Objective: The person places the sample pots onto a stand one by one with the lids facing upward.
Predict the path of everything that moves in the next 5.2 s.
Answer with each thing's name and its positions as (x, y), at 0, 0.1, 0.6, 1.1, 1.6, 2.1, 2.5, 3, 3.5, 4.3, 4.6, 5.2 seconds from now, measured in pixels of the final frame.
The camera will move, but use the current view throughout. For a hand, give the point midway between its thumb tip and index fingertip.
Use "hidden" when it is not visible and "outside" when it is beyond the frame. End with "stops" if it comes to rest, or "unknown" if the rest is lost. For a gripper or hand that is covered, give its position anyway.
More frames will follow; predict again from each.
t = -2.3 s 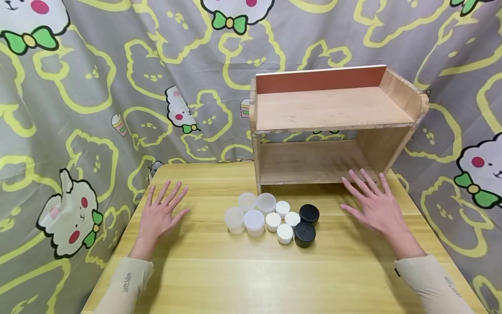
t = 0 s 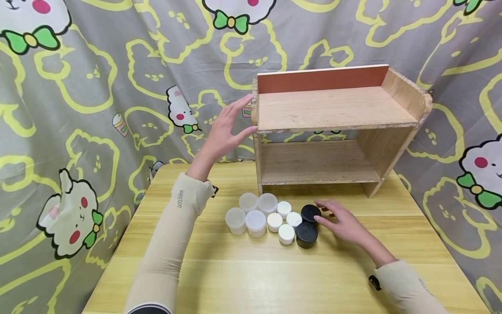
black sample pot: (311, 215) (311, 215) (311, 215) (310, 215) (310, 215) (312, 211) (314, 207) (318, 197) (329, 176) (340, 140) (351, 116) (366, 84)
right hand: (317, 210) (316, 212) (314, 214) (313, 214) (313, 214) (316, 209) (318, 204) (324, 194) (336, 175) (350, 137) (361, 113) (376, 77)

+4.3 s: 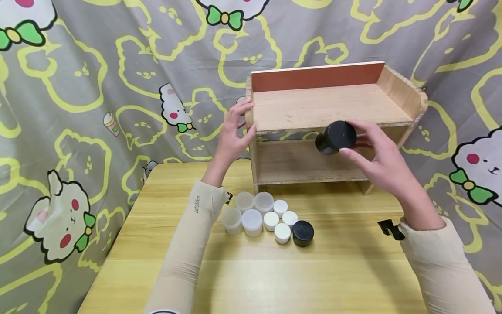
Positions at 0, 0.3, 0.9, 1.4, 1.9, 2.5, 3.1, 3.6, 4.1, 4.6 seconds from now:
black sample pot: (336, 138) (347, 114) (361, 82) (371, 62) (377, 62) (373, 69) (372, 76) (369, 80) stops
right hand: (346, 135) (357, 111) (372, 75) (380, 54) (388, 51) (384, 59) (382, 65) stops

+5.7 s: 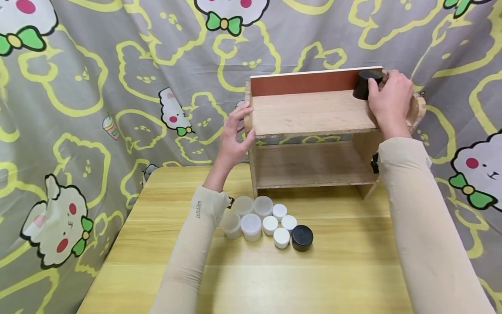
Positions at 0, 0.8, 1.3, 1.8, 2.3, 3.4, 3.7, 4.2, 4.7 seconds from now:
black sample pot: (302, 238) (302, 238) (302, 238) (302, 238) (302, 238) (302, 237) (304, 233) (306, 225) (306, 213)
right hand: (381, 75) (358, 101) (326, 165) (305, 206) (302, 227) (301, 235) (302, 231) (305, 222) (306, 211)

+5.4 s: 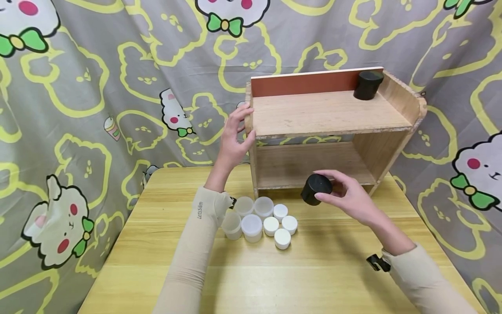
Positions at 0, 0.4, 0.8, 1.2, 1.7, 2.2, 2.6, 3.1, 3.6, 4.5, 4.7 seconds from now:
black sample pot: (316, 189) (326, 175) (336, 160) (351, 141) (369, 115) (375, 102) (377, 97) (379, 94) stops
right hand: (318, 184) (328, 170) (340, 154) (356, 135) (372, 107) (380, 89) (385, 83) (388, 81) (389, 82) (393, 83) (393, 83)

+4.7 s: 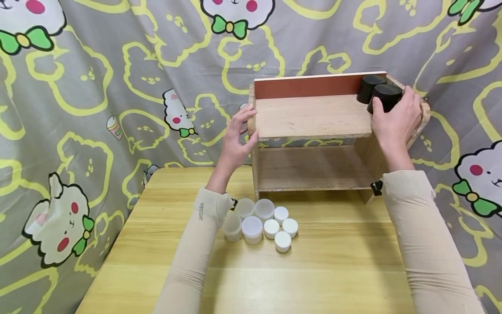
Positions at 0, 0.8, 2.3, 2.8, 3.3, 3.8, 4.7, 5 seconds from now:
right hand: (396, 88) (390, 99) (302, 192) (294, 208) (290, 220) (289, 225) stops

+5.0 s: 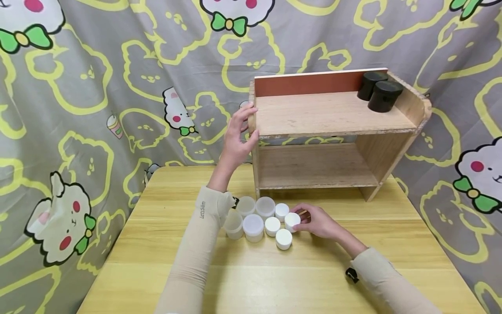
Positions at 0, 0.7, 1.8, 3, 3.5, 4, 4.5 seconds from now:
small white sample pot: (293, 222) (296, 213) (306, 185) (323, 145) (334, 119) (340, 101) (342, 87)
right hand: (293, 222) (297, 214) (310, 184) (328, 142) (340, 115) (346, 95) (347, 77)

